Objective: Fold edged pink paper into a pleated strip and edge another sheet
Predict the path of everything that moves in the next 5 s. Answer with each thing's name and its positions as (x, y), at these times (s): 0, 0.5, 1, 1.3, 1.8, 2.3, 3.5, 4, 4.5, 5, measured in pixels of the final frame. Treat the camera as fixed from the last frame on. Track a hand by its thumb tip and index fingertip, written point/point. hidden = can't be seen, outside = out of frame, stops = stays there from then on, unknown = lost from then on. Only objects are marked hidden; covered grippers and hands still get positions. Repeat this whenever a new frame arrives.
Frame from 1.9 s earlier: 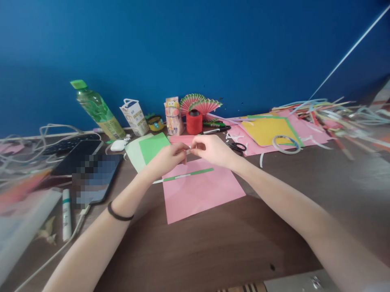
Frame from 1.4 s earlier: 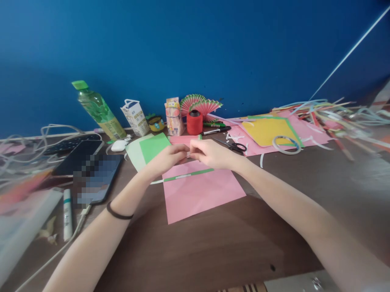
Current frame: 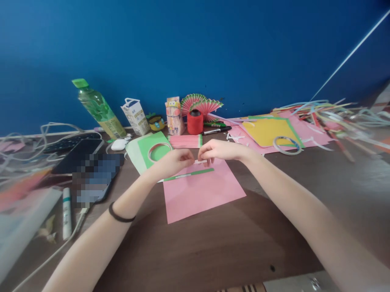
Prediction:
narrow green paper strip: (189, 174) (194, 173) (202, 172) (202, 171) (203, 171) (204, 171) (206, 171) (205, 171) (199, 171) (196, 171)
short white tape piece with backing: (199, 162) (204, 168) (207, 170) (207, 170) (207, 170) (206, 170) (207, 170) (207, 170) (204, 170) (204, 169)
left hand: (195, 161)/(193, 165) (198, 165)/(198, 169) (201, 168)/(202, 173) (203, 168)/(202, 173) (202, 168)/(201, 174) (202, 168)/(201, 174) (203, 170)/(199, 173) (202, 171)/(197, 170) (193, 170)/(198, 166) (197, 172)/(193, 169)
right hand: (204, 160)/(201, 164) (215, 159)/(214, 166) (215, 160)/(216, 165) (214, 160)/(217, 164) (214, 165)/(218, 167) (212, 173)/(219, 166) stops

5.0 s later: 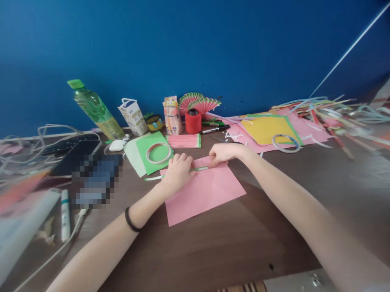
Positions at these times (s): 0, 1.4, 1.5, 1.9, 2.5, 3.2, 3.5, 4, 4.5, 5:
narrow green paper strip: (195, 170) (199, 156) (199, 154) (193, 150) (193, 150) (194, 151) (194, 150) (195, 152) (194, 149) (194, 148)
short white tape piece with backing: (202, 169) (201, 155) (201, 152) hidden hidden hidden hidden hidden (212, 132) (244, 122)
left hand: (195, 171)/(192, 169) (196, 160)/(199, 164) (195, 159)/(198, 164) (191, 154)/(196, 156) (194, 153)/(201, 154) (196, 154)/(202, 154) (196, 154)/(202, 155) (195, 154)/(200, 156) (191, 157)/(197, 157) (193, 156)/(198, 152)
right hand: (208, 171)/(217, 165) (203, 153)/(207, 158) (203, 147)/(207, 152) (199, 146)/(197, 149) (198, 149)/(197, 153) (200, 150)/(198, 154) (201, 150)/(198, 155) (203, 150)/(200, 155) (217, 129)/(215, 130) (244, 124)/(243, 125)

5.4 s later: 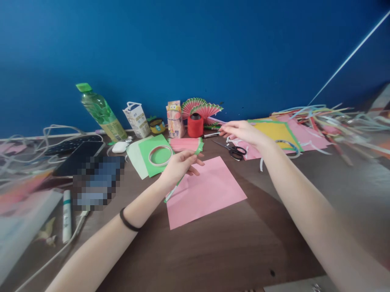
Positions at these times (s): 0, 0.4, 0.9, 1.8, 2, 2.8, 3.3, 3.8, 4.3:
narrow green paper strip: (197, 152) (203, 151) (208, 144) (194, 153) (195, 153) (195, 152) (194, 150) (196, 149) (193, 147)
white tape backing strip: hidden hidden (202, 151) hidden hidden hidden (197, 145) (213, 132) (240, 127)
left hand: (198, 156)/(202, 156) (200, 159)/(205, 160) (199, 161)/(204, 165) (194, 158)/(201, 161) (194, 159)/(203, 161) (195, 158)/(201, 164) (195, 156)/(200, 161) (191, 156)/(198, 162) (191, 156)/(200, 155)
right hand: (221, 129)/(218, 132) (207, 142)/(208, 147) (220, 122)/(219, 127) (198, 152)/(197, 156) (199, 153)/(198, 157) (202, 153)/(200, 157) (202, 148)/(200, 150) (221, 130)/(219, 132) (246, 131)/(241, 132)

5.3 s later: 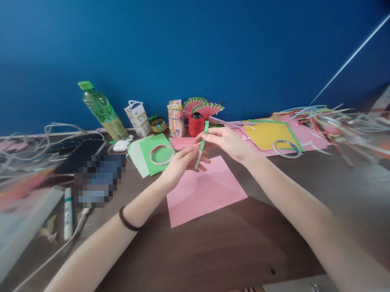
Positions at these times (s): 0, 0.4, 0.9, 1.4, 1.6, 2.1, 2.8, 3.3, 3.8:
left hand: (200, 151)/(206, 154) (198, 152)/(199, 157) (195, 155)/(196, 160) (194, 153)/(195, 156) (192, 153)/(193, 154) (194, 152)/(195, 158) (195, 153)/(196, 158) (194, 154)/(196, 158) (190, 154)/(192, 158)
right hand: (201, 137)/(197, 142) (200, 139)/(198, 145) (199, 150)/(200, 151) (199, 153)/(200, 155) stops

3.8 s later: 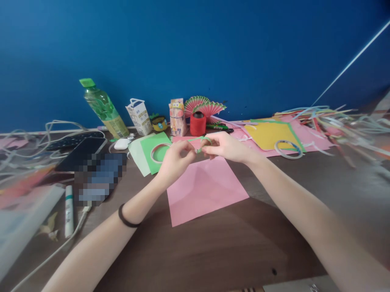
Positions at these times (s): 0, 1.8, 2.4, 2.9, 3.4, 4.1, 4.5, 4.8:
narrow green paper strip: (203, 140) (236, 123) (227, 124) (223, 125) (238, 114) (234, 124) (208, 147) (196, 152)
left hand: (192, 153)/(194, 157) (188, 152)/(193, 156) (192, 156)/(198, 157) (209, 154)/(219, 149) (212, 146)/(219, 142) (208, 136)/(216, 142) (196, 139)/(208, 145) (184, 144)/(186, 143)
right hand: (203, 150)/(203, 152) (234, 127)/(235, 128) (224, 130)/(230, 128) (221, 133)/(226, 131) (235, 124)/(239, 123) (230, 133)/(231, 136) (212, 159)/(219, 163) (212, 164)/(219, 164)

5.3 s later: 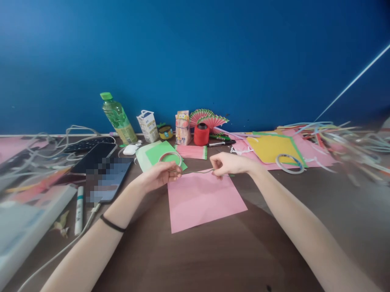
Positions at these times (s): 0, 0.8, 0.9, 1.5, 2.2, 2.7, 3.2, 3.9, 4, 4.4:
narrow green paper strip: (198, 172) (193, 179) (194, 183) (195, 189) (197, 173) (197, 184) (194, 178) (191, 180) stops
pink paper sheet: (204, 200) (204, 201) (206, 203) (206, 203) (208, 194) (211, 208) (203, 203) stops
left hand: (178, 167)/(178, 171) (175, 182)/(178, 182) (176, 183)/(179, 185) (179, 190)/(180, 191) (180, 176)/(181, 176) (180, 180)/(180, 182) (177, 176)/(177, 178) (171, 182)/(171, 183) stops
right hand: (216, 175)/(220, 170) (213, 180)/(212, 177) (215, 183)/(213, 180) (214, 187)/(216, 186) (214, 176)/(214, 174) (214, 186)/(216, 185) (210, 180)/(212, 180) (207, 179)/(211, 180) (207, 178)/(210, 179) (205, 176)/(210, 178)

